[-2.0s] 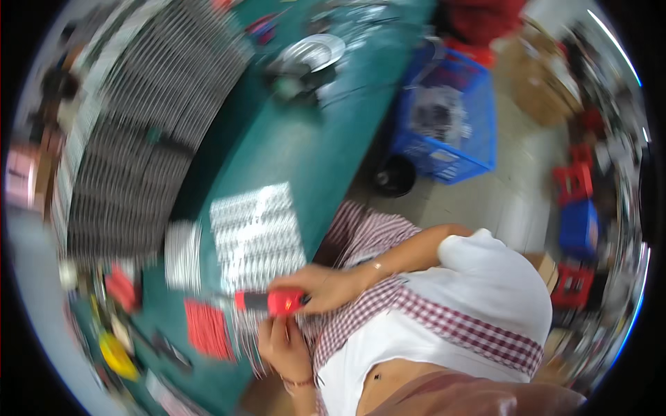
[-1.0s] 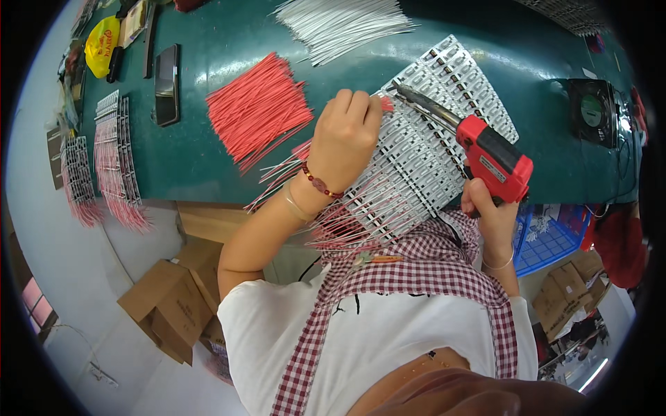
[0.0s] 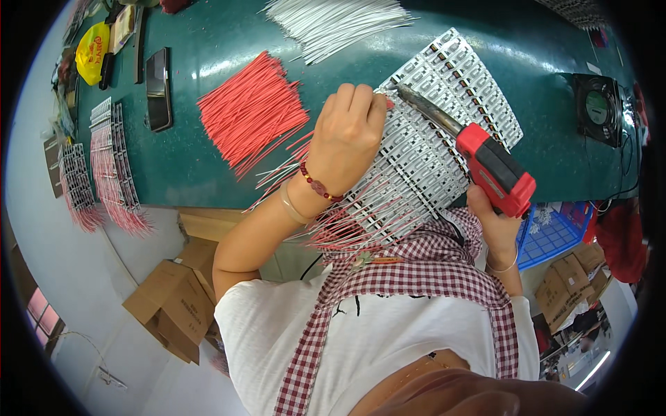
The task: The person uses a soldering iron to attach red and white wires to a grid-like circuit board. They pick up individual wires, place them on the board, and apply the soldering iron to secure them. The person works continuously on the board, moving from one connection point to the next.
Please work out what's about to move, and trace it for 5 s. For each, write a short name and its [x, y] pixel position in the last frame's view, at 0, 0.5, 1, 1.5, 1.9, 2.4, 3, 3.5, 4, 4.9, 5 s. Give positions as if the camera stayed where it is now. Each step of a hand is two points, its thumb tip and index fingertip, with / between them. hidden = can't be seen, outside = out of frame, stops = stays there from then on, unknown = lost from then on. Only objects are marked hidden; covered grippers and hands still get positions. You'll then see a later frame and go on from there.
red soldering gun: [477, 145] [485, 153] [476, 157] [493, 160] [483, 166] [483, 167] [490, 166] [482, 167] [488, 168] [488, 174] [486, 174]
small bunch of red wires: [389, 105] [394, 112] [394, 110] [394, 111] [401, 119] [400, 120] [400, 120] [398, 120] [398, 120] [405, 127] [404, 127]
left hand: [371, 114]/[383, 99] [373, 125]/[388, 104] [375, 122]/[388, 105] [375, 121]/[386, 103] [379, 131]/[394, 111] [380, 132]/[395, 111] [381, 131]/[395, 114] [380, 130]/[392, 114] [379, 131]/[390, 114] [383, 139]/[395, 121] [384, 139]/[396, 121]
right hand: [464, 192]/[472, 172] [470, 197]/[479, 178] [465, 200]/[471, 184] [475, 202]/[485, 182] [470, 208]/[477, 189] [471, 210]/[477, 189] [473, 208]/[480, 191] [469, 208]/[475, 191] [472, 210]/[478, 191] stops

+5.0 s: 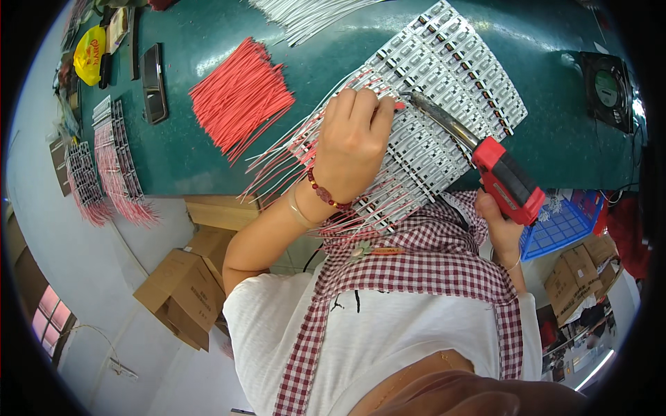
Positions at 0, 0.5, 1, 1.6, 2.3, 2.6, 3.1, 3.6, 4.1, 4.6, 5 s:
red soldering gun: [491, 157] [497, 160] [495, 161] [495, 164] [496, 163] [491, 164] [504, 165] [497, 172] [505, 177] [503, 180] [505, 185]
small bunch of red wires: [399, 106] [400, 106] [401, 106] [408, 113] [406, 113] [406, 112] [405, 109] [412, 119] [416, 123] [415, 125] [422, 131]
left hand: [378, 119]/[389, 99] [380, 117]/[391, 99] [383, 117]/[388, 102] [388, 128]/[401, 107] [390, 127]/[399, 110] [392, 122]/[397, 112] [391, 121]/[397, 112] [396, 130]/[404, 118] [398, 135]/[407, 121] [405, 134]/[408, 125] [405, 142]/[415, 129]
right hand: [478, 196]/[486, 178] [478, 200]/[486, 179] [475, 199]/[481, 183] [483, 201]/[490, 178] [484, 199]/[491, 178] [480, 199]/[488, 177] [485, 204]/[489, 186] [482, 209]/[485, 193] [486, 213]/[491, 194] [484, 215]/[489, 198] [489, 219]/[495, 194]

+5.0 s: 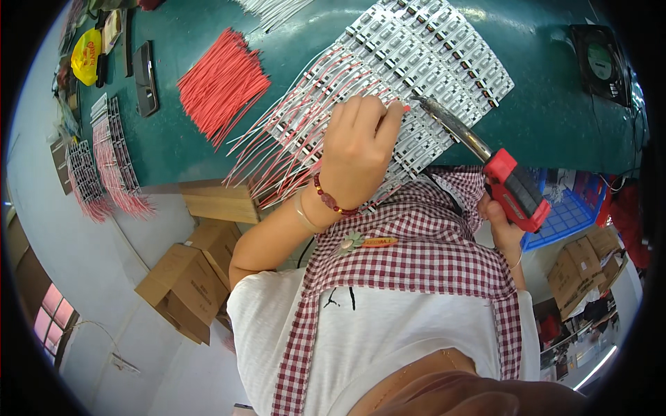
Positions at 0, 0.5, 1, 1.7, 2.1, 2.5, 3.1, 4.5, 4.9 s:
red soldering gun: [502, 167] [500, 171] [492, 168] [504, 173] [492, 174] [503, 177] [503, 183] [497, 187] [503, 191]
small bunch of red wires: [406, 108] [405, 109] [405, 109] [407, 111] [410, 116] [409, 116] [416, 123] [420, 128] [418, 128]
left hand: [389, 120]/[397, 106] [394, 119]/[397, 109] [392, 121]/[397, 111] [391, 121]/[397, 113] [398, 130]/[401, 120] [395, 124]/[401, 116] [403, 133]/[409, 126] [408, 137]/[414, 132] [411, 135]/[413, 132]
right hand: [485, 203]/[491, 177] [482, 206]/[487, 185] [478, 201]/[483, 184] [489, 208]/[492, 182] [478, 206]/[480, 194] [487, 211]/[493, 185] [484, 215]/[487, 200] [479, 218]/[482, 204] [480, 220]/[484, 208]

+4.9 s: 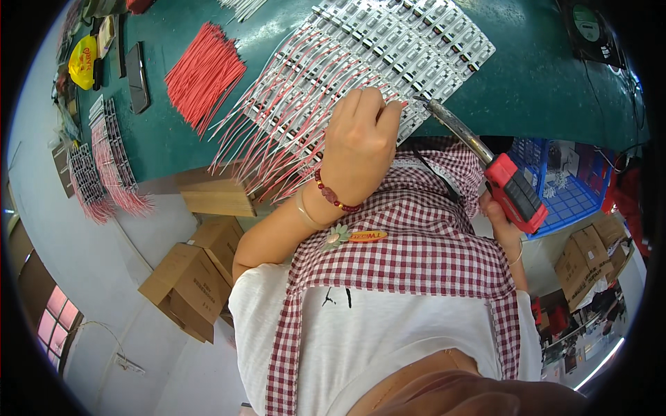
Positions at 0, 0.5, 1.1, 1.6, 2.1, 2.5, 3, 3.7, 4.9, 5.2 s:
red soldering gun: [503, 172] [498, 177] [503, 181] [501, 182] [501, 182] [492, 182] [496, 183] [536, 46] [550, 98] [543, 97]
white grid circuit board: [368, 72] [368, 72] [368, 72] [368, 72] [368, 72] [368, 72] [371, 72] [354, 73] [340, 110] [340, 110]
left hand: [395, 113]/[397, 109] [402, 120]/[406, 116] [400, 121]/[402, 117] [401, 118]/[400, 120] [400, 115]/[398, 115] [403, 116]/[403, 114] [403, 117]/[403, 114] [390, 140]/[390, 131] outside outside
right hand: [480, 205]/[483, 191] [480, 206]/[483, 193] [482, 208]/[485, 196] [478, 208]/[483, 195] [480, 208]/[482, 195] [474, 204]/[479, 195] [476, 206]/[481, 195] [541, 63]/[507, 42] [550, 126]/[519, 94] [544, 126]/[512, 95]

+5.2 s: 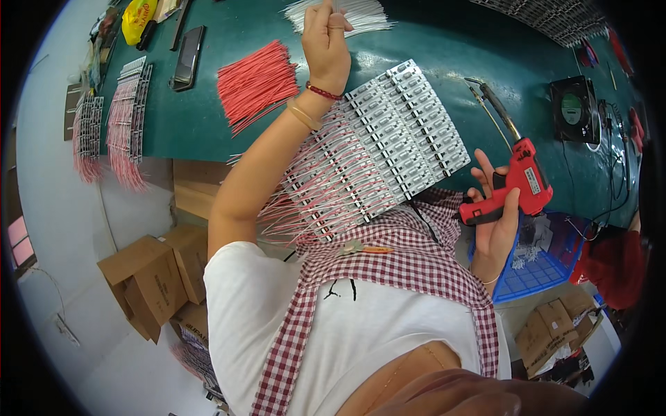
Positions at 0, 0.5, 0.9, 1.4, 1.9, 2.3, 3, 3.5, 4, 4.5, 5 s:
red soldering gun: [522, 166] [524, 164] [480, 130] [457, 132] [471, 134] [468, 143] [467, 151] [465, 151] [481, 153] [469, 158] [467, 163]
small bunch of white wires: hidden [362, 19] [299, 101] [307, 109] [305, 109] [310, 112] [311, 114] [311, 115] [313, 114] [315, 122] [315, 124]
left hand: [340, 9]/outside [357, 31]/[364, 30] [358, 93]/[374, 82] [364, 99]/[379, 86] [363, 98]/[377, 86] [372, 106]/[385, 92] [373, 107]/[386, 95] [373, 107]/[385, 95] [374, 108]/[384, 95] [378, 116]/[391, 102] [378, 117]/[390, 104]
right hand: [520, 187]/[499, 164] [522, 193]/[501, 168] [478, 163]/[467, 152] [446, 174]/[453, 168] [459, 177]/[463, 174] [457, 182]/[462, 179] [452, 192]/[459, 183] [450, 193]/[460, 181] [466, 192]/[473, 172] [455, 197]/[461, 187] [451, 202]/[458, 191]

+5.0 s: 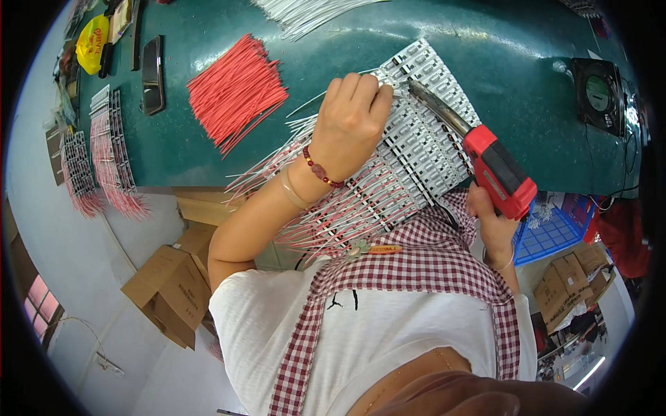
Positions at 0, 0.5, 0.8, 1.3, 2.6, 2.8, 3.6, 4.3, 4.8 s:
red soldering gun: [482, 146] [492, 150] [487, 157] [487, 157] [489, 164] [500, 168] [496, 176] [486, 181] [500, 186]
small bunch of white wires: [305, 125] [305, 126] [310, 129] [312, 129] [321, 125] [322, 125] [330, 127] [336, 133] [333, 133]
left hand: [377, 105]/[389, 89] [381, 109]/[394, 92] [382, 115]/[395, 97] [382, 115]/[396, 96] [388, 120]/[401, 103] [387, 118]/[400, 101] [393, 127]/[407, 110] [398, 134]/[413, 118] [398, 135]/[412, 118]
right hand: [467, 191]/[474, 177] [479, 193]/[483, 177] [472, 199]/[476, 186] [471, 200]/[474, 186] [473, 204]/[478, 188] [485, 206]/[491, 177] [474, 212]/[480, 193] [473, 211]/[474, 214] [478, 221]/[480, 207]

